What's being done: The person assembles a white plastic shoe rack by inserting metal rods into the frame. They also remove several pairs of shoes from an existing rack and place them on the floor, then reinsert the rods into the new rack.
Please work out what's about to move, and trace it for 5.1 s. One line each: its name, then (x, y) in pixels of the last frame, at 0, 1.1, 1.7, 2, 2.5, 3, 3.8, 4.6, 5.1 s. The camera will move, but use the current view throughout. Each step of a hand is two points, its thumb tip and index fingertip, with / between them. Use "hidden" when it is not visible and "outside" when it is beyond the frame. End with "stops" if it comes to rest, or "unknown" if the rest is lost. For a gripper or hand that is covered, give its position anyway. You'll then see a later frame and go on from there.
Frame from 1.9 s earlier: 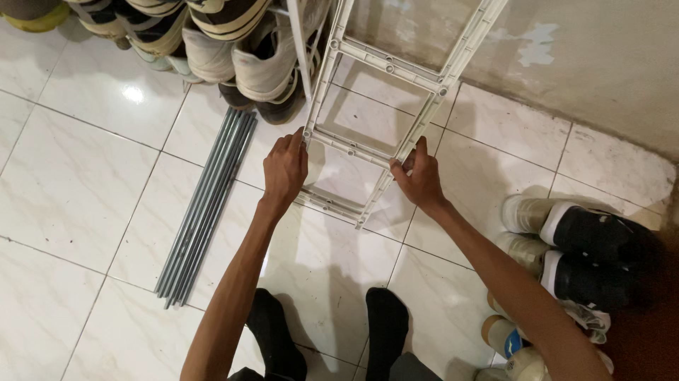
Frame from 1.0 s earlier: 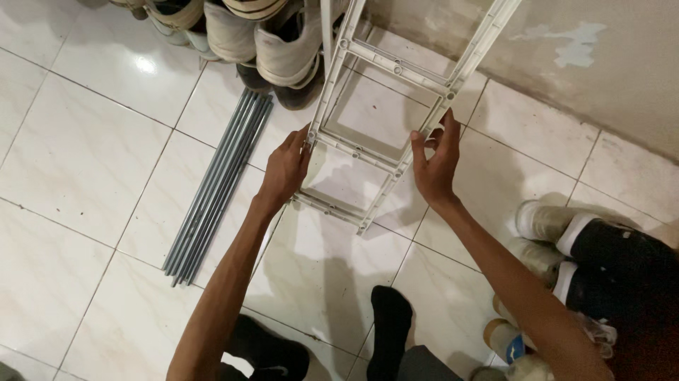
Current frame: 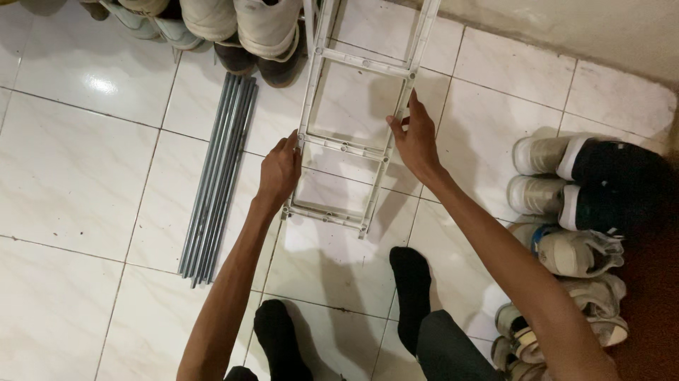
white plastic rack frame: (366, 66) (365, 84) (373, 93) (402, 96) (445, 95) (495, 112) (473, 138) stops
bundle of metal rods: (217, 178) (217, 178) (217, 178) (217, 178) (217, 178) (217, 178) (217, 178) (217, 178) (232, 186)
left hand: (297, 151)/(295, 131) (298, 162)/(296, 144) (316, 159)/(313, 148) (354, 161)/(352, 153) (415, 164)/(412, 155) (461, 169)/(460, 155) (448, 168)/(446, 152) (221, 177)/(166, 156) (205, 198)/(172, 177)
right hand: (388, 119)/(411, 86) (376, 137)/(405, 110) (389, 153)/(405, 117) (411, 164)/(429, 135) (446, 176)/(452, 166) (490, 181)/(495, 177) (480, 168)/(482, 156) (251, 162)/(248, 149) (213, 189)/(173, 168)

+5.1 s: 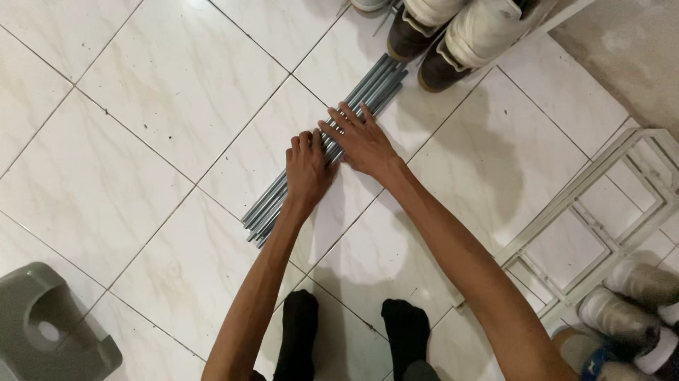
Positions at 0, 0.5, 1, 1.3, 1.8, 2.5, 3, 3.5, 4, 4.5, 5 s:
bundle of metal rods: (324, 150) (331, 153) (379, 161) (416, 166) (484, 178) (526, 202) (547, 203) (538, 231) stops
left hand: (335, 164)/(317, 131) (347, 166)/(334, 131) (415, 176)/(409, 143) (456, 193)/(458, 157) (504, 206)/(522, 180) (560, 227)/(567, 204) (562, 219)/(578, 198) (536, 147)/(548, 121) (523, 127)/(536, 102) (566, 101)/(568, 85) (605, 13)/(590, 8)
right hand: (345, 158)/(322, 122) (351, 165)/(340, 124) (417, 177)/(414, 137) (460, 186)/(460, 148) (554, 196)/(570, 162) (572, 218)/(583, 197) (579, 212)/(598, 188) (567, 154)/(579, 143) (558, 133)/(556, 130) outside outside

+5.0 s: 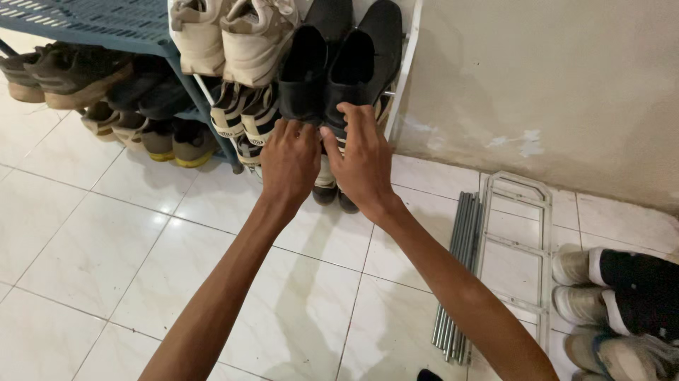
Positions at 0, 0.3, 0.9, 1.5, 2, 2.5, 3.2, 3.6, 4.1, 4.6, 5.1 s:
black leather dress shoe: (311, 58) (311, 58) (342, 52) (339, 58) (334, 69) (305, 71) (115, 111) (63, 185) (143, 243) (175, 254) (180, 249)
black leather dress shoe: (366, 61) (366, 61) (390, 73) (389, 74) (387, 84) (367, 83) (207, 103) (146, 162) (194, 223) (219, 238) (221, 231)
left hand: (315, 138)/(310, 138) (326, 119)/(321, 119) (352, 132)/(346, 83) (347, 141)/(339, 102) (341, 152)/(336, 114) (321, 160)/(309, 117) (171, 192)/(118, 166) (124, 249)/(76, 234) (179, 289)/(156, 272) (201, 297)/(185, 282) (204, 301)/(192, 284)
right hand: (323, 131)/(340, 108) (341, 128)/(364, 93) (370, 139)/(399, 91) (363, 146)/(392, 116) (357, 161)/(388, 131) (335, 164)/(370, 136) (193, 195)/(209, 159) (152, 247)/(154, 213) (203, 287)/(204, 252) (222, 296)/(223, 262) (230, 288)/(233, 259)

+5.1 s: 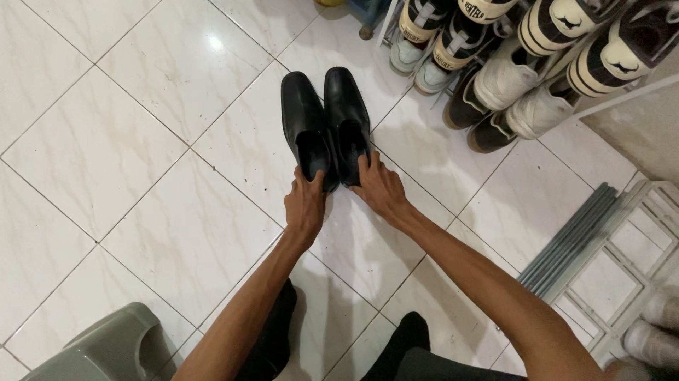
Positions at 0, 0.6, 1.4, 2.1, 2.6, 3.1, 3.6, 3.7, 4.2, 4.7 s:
black and cream sneaker: (562, 19) (562, 19) (562, 19) (562, 19) (605, 24) (580, 44) (562, 75) (555, 77) (494, 108) (383, 109)
black and cream sneaker: (617, 53) (617, 53) (617, 53) (617, 53) (661, 58) (638, 74) (611, 108) (601, 111) (541, 141) (440, 125)
left hand: (325, 195)/(319, 173) (327, 192)/(330, 178) (377, 145)/(377, 126) (569, 62)/outside (591, 70)/(635, 28) (580, 95)/(618, 54) (558, 155)/(596, 117) (555, 158)/(593, 121) (493, 193)/(518, 156) (391, 193)/(395, 153)
right hand: (352, 191)/(367, 163) (357, 193)/(370, 169) (401, 153)/(413, 145) (629, 82)/outside (629, 93)/outside (607, 113)/(673, 98) (579, 167)/(643, 155) (570, 171)/(631, 161) (508, 208)/(564, 195) (411, 202)/(454, 180)

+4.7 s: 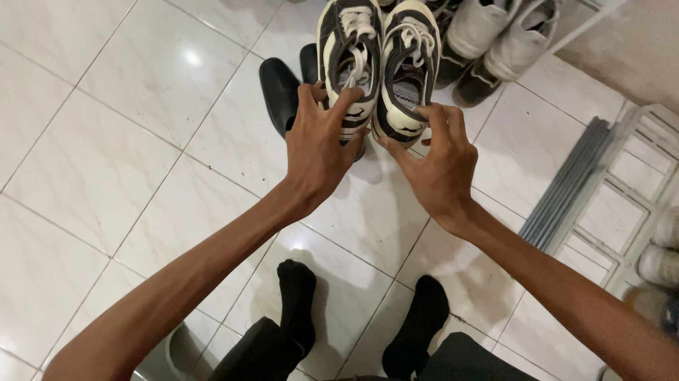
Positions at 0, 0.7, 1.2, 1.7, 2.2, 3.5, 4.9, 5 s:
black leather dress shoe: (313, 69) (313, 69) (313, 69) (313, 69) (298, 111) (303, 79) (319, 82) (319, 82)
black and cream sneaker: (349, 64) (190, 126) (198, 168) (199, 165) (201, 164) (216, 173) (254, 164) (254, 164)
black and cream sneaker: (407, 72) (245, 114) (236, 147) (235, 146) (241, 148) (249, 141) (275, 135) (275, 135)
white-grey sneaker: (522, 40) (522, 40) (522, 40) (522, 40) (522, 40) (522, 40) (522, 40) (520, 61)
left hand: (363, 135)/(357, 91) (218, 179)/(188, 160) (226, 211)/(203, 195) (232, 211)/(208, 195) (259, 201)/(248, 180) (284, 178)/(281, 173) (467, 75)/(488, 34) (475, 70)/(502, 21)
right hand: (382, 141)/(418, 110) (235, 181)/(249, 154) (240, 207)/(236, 183) (244, 207)/(243, 181) (287, 185)/(289, 157) (310, 156)/(305, 133) (512, 77)/(547, 51) (508, 81)/(549, 49)

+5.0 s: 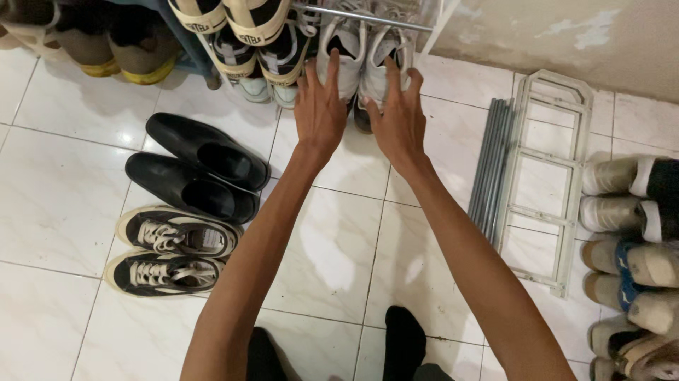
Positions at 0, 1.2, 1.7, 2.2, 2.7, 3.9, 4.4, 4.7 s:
white-grey sneaker: (342, 55) (323, 78) (267, 119) (97, 207) (27, 371) (90, 376) (90, 367) (90, 367)
white-grey sneaker: (386, 64) (370, 97) (314, 145) (155, 182) (51, 317) (93, 328) (92, 319) (92, 319)
left hand: (335, 100)/(332, 48) (292, 146)/(303, 116) (205, 218)/(204, 188) (96, 328)/(42, 316) outside outside (71, 357)/(33, 359) (105, 291)/(69, 281)
right hand: (369, 103)/(391, 61) (336, 175)/(341, 146) (248, 252)/(246, 222) (138, 318)/(107, 305) outside outside (76, 349)/(64, 338) (107, 270)/(102, 258)

